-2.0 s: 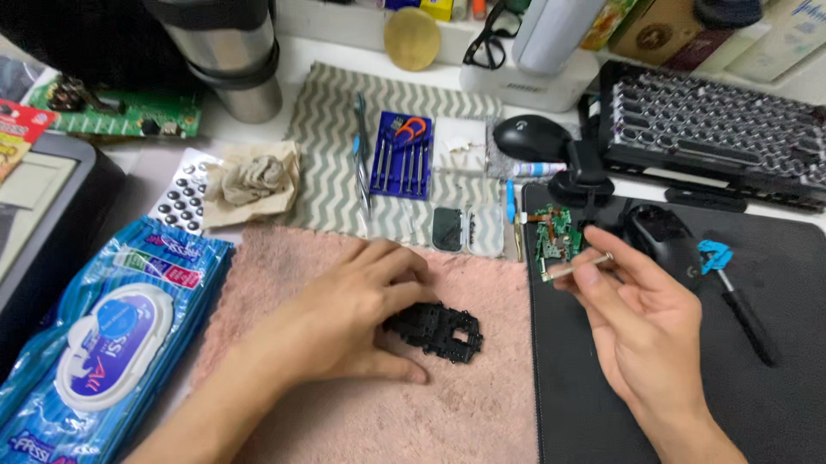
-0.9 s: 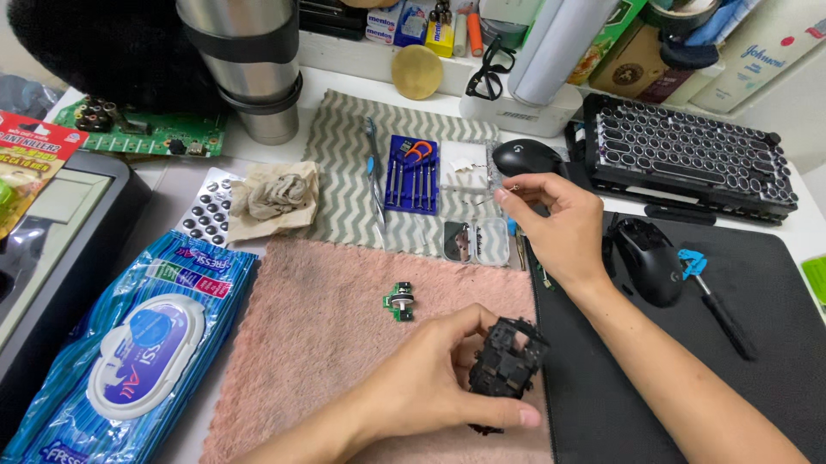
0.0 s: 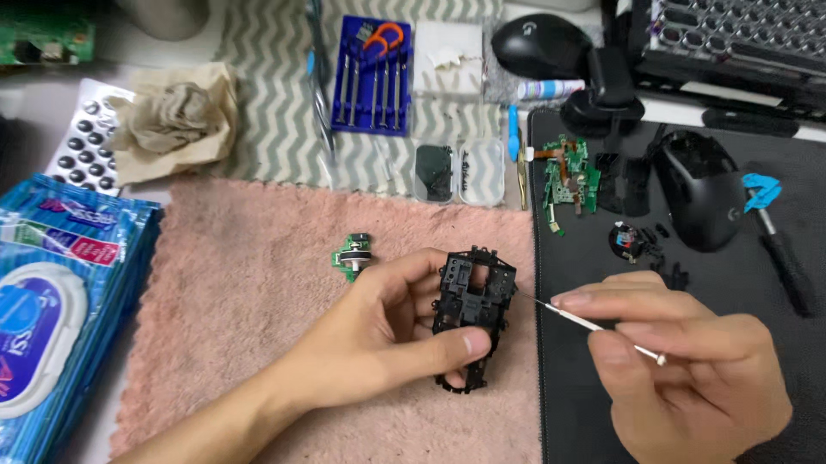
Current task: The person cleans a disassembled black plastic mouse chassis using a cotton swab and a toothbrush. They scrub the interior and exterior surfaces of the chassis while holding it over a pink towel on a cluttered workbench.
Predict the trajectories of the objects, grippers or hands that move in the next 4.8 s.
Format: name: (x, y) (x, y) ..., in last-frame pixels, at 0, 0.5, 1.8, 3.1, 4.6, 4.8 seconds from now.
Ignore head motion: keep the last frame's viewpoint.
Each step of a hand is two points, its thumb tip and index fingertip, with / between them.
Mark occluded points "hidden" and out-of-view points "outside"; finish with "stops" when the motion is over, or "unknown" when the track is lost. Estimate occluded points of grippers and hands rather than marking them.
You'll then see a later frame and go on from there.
black plastic mouse chassis: (471, 316) (476, 315) (478, 320) (478, 337) (484, 324) (459, 322)
silver precision screwdriver: (598, 329) (561, 305) (615, 308) (576, 323) hidden hidden
left hand: (479, 345)/(488, 288) (483, 362)/(486, 309) (486, 364)/(501, 309) (490, 379)/(507, 313) (444, 355)/(479, 339) (438, 383)/(470, 366)
right hand: (606, 334)/(638, 326) (588, 328)/(587, 326) (636, 331)/(656, 311) (590, 338)/(597, 326) (571, 296)/(547, 287) (548, 414)/(556, 308)

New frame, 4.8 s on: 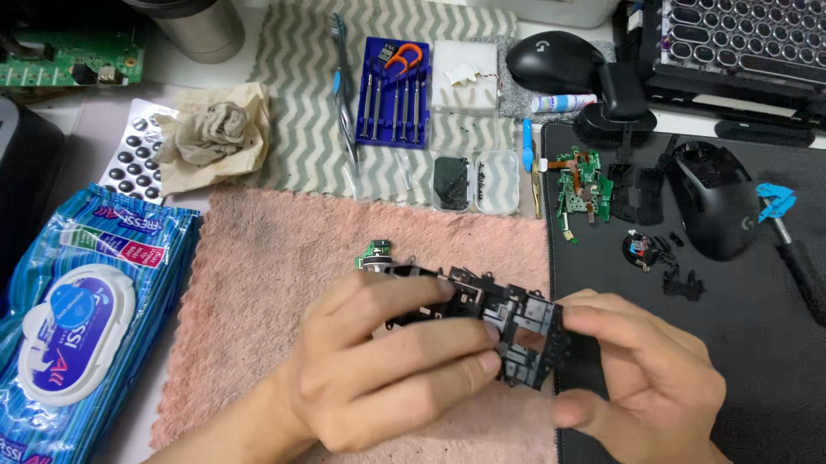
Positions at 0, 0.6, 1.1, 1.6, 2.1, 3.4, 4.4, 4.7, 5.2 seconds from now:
black plastic mouse chassis: (475, 322) (486, 341) (490, 341) (483, 337) (480, 337) (498, 361) (501, 374) (503, 365) (495, 360)
small blue-handled brush: (528, 159) (528, 159) (528, 159) (528, 159) (528, 159) (530, 121) (566, 275) (580, 285) (585, 287)
blue brush cap: (527, 133) (527, 133) (527, 133) (527, 133) (527, 133) hidden (530, 264) (536, 270) (535, 276)
left hand: (457, 373)/(486, 360) (476, 398)/(501, 388) (479, 402)/(503, 391) (470, 406)/(501, 390) (464, 407)/(501, 376) (520, 409)/(499, 294) (531, 421)/(511, 330) (529, 400)/(508, 316) (514, 388)/(497, 290)
right hand: (560, 412)/(568, 312) (551, 412)/(570, 338) (552, 408)/(566, 334) (545, 402)/(562, 329) (556, 405)/(570, 331) (519, 135)/(548, 98) (561, 284)/(552, 267) (568, 286)/(574, 278) (579, 284)/(577, 276)

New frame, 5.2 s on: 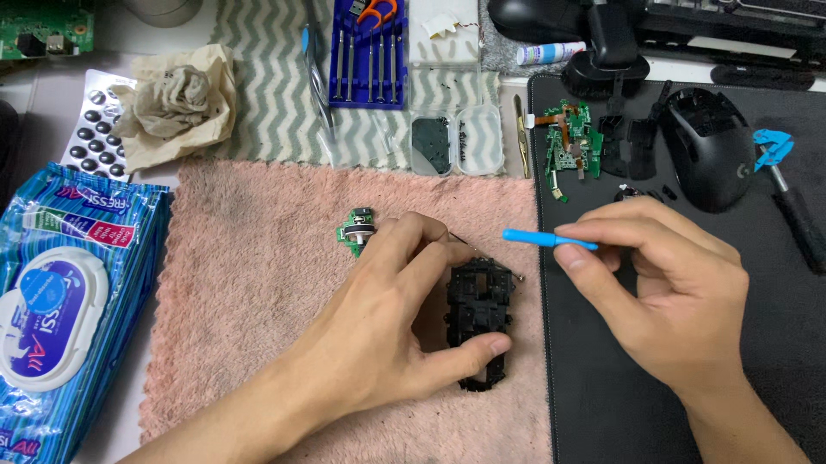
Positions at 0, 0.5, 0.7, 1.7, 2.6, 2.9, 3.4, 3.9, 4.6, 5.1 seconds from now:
black plastic mouse chassis: (479, 322) (480, 322) (480, 322) (480, 322) (484, 290) (496, 293) (505, 311) (502, 313) (502, 303) (498, 302)
small blue-handled brush: (572, 244) (524, 306) (538, 296) (620, 228) (591, 283) (592, 269) (597, 264) (582, 266) (585, 262) (599, 254)
blue brush cap: (521, 236) (497, 306) (494, 298) (421, 216) stops
left hand: (499, 349)/(479, 251) (487, 314)/(487, 296) (485, 325)/(484, 286) (435, 235)/(433, 198) (500, 357)/(483, 241) (506, 347)/(513, 268) (504, 366)/(523, 292) (505, 369)/(522, 290) (508, 357)/(517, 291) (501, 351)/(512, 292)
right hand: (566, 240)/(563, 233) (507, 314)/(509, 309) (524, 302)/(521, 298) (610, 233)/(631, 236) (577, 288)/(595, 281) (574, 259)/(590, 243) (571, 265)/(571, 243) (560, 265)/(555, 246) (570, 259)/(568, 240) (588, 247)/(580, 235)

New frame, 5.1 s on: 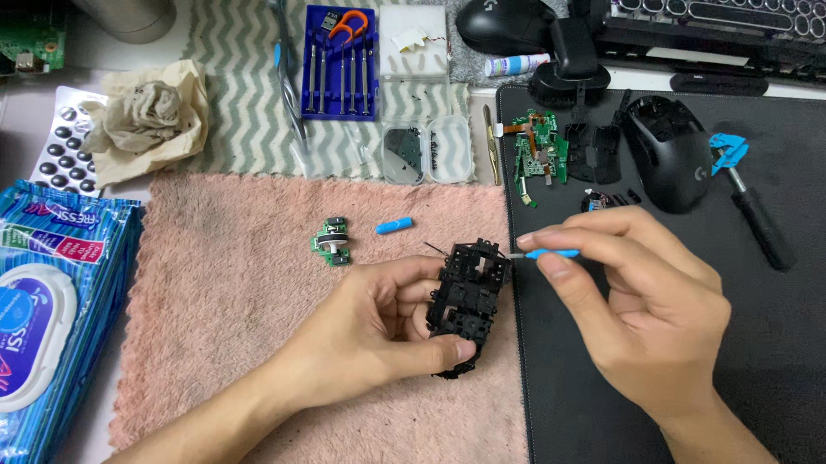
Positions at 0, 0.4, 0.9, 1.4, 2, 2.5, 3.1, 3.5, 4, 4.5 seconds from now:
small blue-handled brush: (546, 254) (525, 262) (559, 255) (523, 275) (506, 275) (496, 278) (521, 283) (539, 268) (508, 274) (508, 276)
left hand: (469, 353)/(480, 295) (471, 356)/(482, 293) (470, 350)/(479, 291) (475, 367)/(489, 307) (475, 368)/(485, 308) (473, 369)/(488, 305) (469, 367)/(486, 312) (473, 356)/(474, 318) (473, 357)/(475, 325) (474, 361)/(478, 326)
right hand: (548, 249)/(540, 238) (525, 262)/(521, 247) (561, 250)/(562, 233) (525, 275)/(536, 264) (510, 277)/(515, 266) (502, 281)/(502, 269) (526, 277)/(537, 274) (544, 264)/(555, 255) (512, 270)/(517, 266) (514, 272)/(517, 264)

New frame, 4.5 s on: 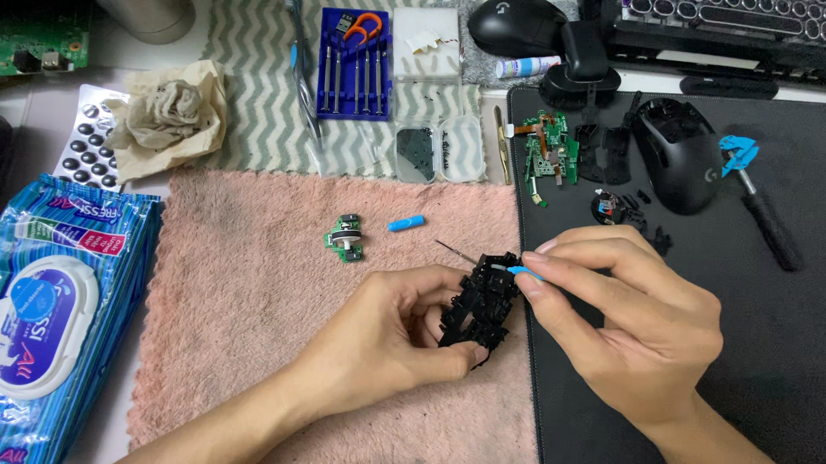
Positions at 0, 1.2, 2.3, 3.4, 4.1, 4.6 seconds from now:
small blue-handled brush: (521, 272) (576, 265) (540, 266) (546, 269) (524, 269) (531, 281)
left hand: (485, 356)/(489, 322) (491, 360)/(493, 287) (492, 338)/(483, 292) (492, 338)/(483, 289) (494, 347)/(484, 291) (496, 350)/(486, 292)
right hand: (527, 269)/(530, 261) (575, 255)/(598, 251) (548, 267)/(562, 268) (548, 264)/(564, 267) (532, 268)/(543, 270) (537, 278)/(553, 281)

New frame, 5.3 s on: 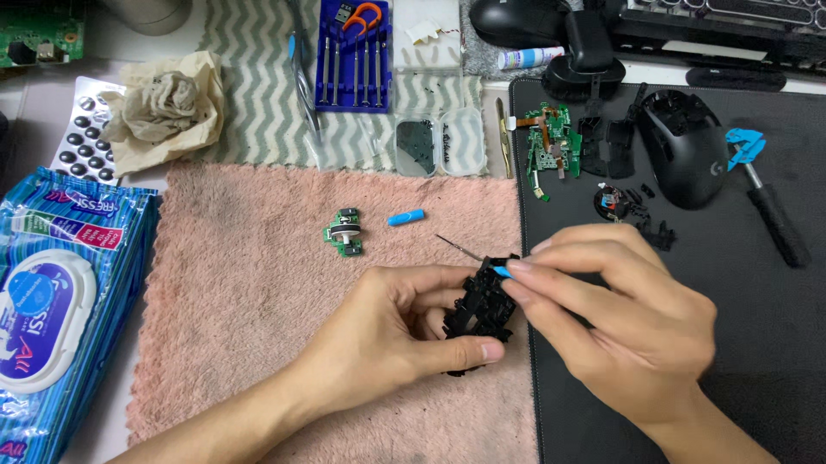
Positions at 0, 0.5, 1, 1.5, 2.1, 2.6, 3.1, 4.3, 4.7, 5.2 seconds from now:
black plastic mouse chassis: (481, 313) (483, 310) (480, 315) (482, 313) (481, 313) (483, 308) (478, 307) (485, 281) stops
small blue-handled brush: (502, 272) (515, 275) (493, 276) (513, 281) (496, 282) (511, 281) (503, 276) (549, 255) (557, 259) (537, 262)
left hand: (499, 352)/(507, 289) (495, 351)/(503, 285) (498, 358)/(512, 299) (496, 352)/(509, 289) (496, 352)/(507, 302) (497, 346)/(497, 318) (496, 344)/(494, 313) (486, 336)/(479, 294) (491, 335)/(478, 298) (491, 337)/(473, 301)
right hand: (510, 278)/(514, 270) (520, 275)/(534, 273) (497, 283)/(505, 276) (518, 284)/(533, 282) (501, 286)/(512, 287) (519, 290)/(529, 286) (510, 283)/(525, 284) (554, 248)/(572, 258) (562, 252)/(583, 261) (540, 256)/(557, 262)

